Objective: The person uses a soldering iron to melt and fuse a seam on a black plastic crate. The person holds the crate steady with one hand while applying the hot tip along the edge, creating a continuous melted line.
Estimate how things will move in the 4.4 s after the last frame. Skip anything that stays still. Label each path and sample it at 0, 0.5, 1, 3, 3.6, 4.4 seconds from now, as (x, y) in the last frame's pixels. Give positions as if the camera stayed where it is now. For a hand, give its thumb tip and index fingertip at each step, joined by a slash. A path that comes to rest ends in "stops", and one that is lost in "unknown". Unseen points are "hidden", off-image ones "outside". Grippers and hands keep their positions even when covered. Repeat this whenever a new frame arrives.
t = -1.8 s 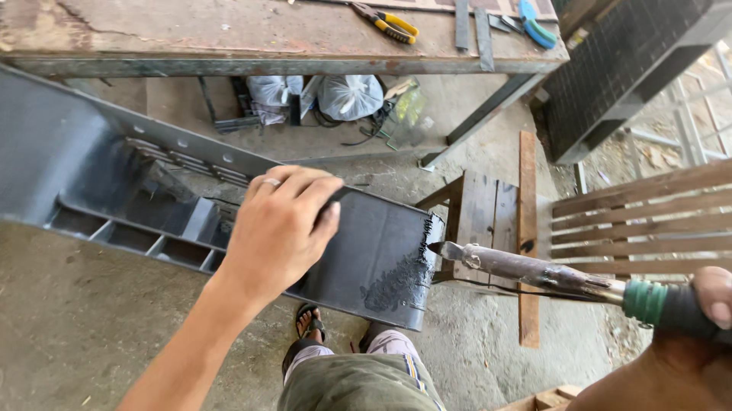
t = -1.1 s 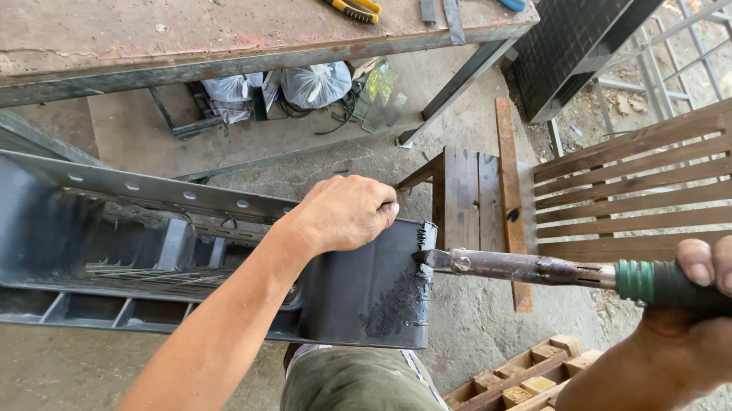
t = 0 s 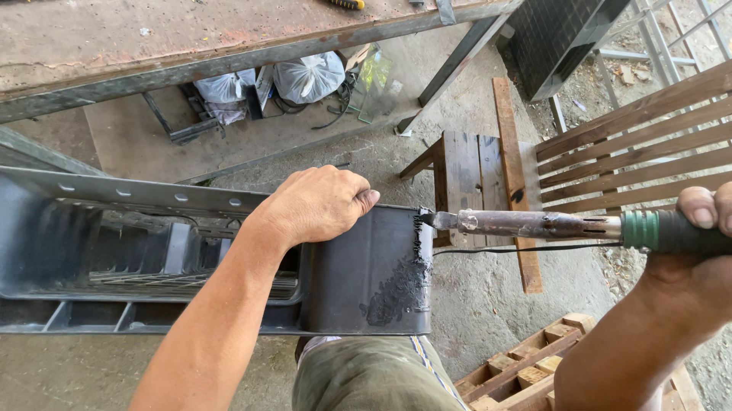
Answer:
black plastic crate: (200, 253) (198, 257) (216, 257) (191, 251) stops
soldering iron with green and black handle: (584, 230) (584, 225) (576, 226) (585, 229) (585, 220) (580, 205)
left hand: (374, 196)/(361, 203) (372, 194)/(358, 200) (471, 269)/(472, 231) (276, 164)/(263, 181) stops

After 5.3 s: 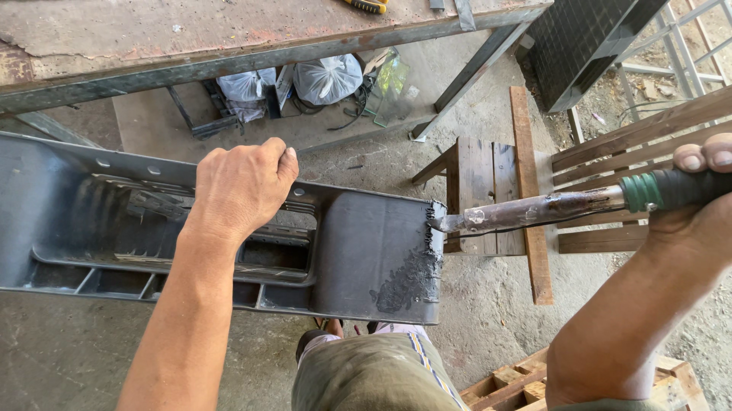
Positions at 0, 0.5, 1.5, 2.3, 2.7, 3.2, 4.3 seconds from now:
right hand: outside outside outside outside/(730, 183) outside/(726, 189) outside/(725, 194) outside/(709, 202)

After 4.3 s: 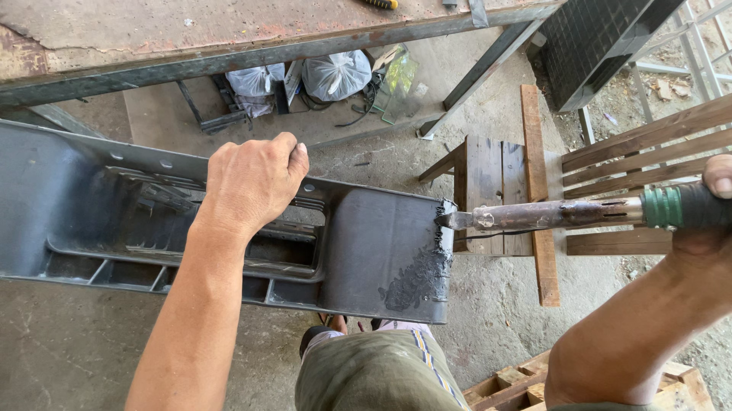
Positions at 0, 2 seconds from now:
soldering iron with green and black handle: (598, 212) (599, 228)
right hand: outside/(724, 204) outside

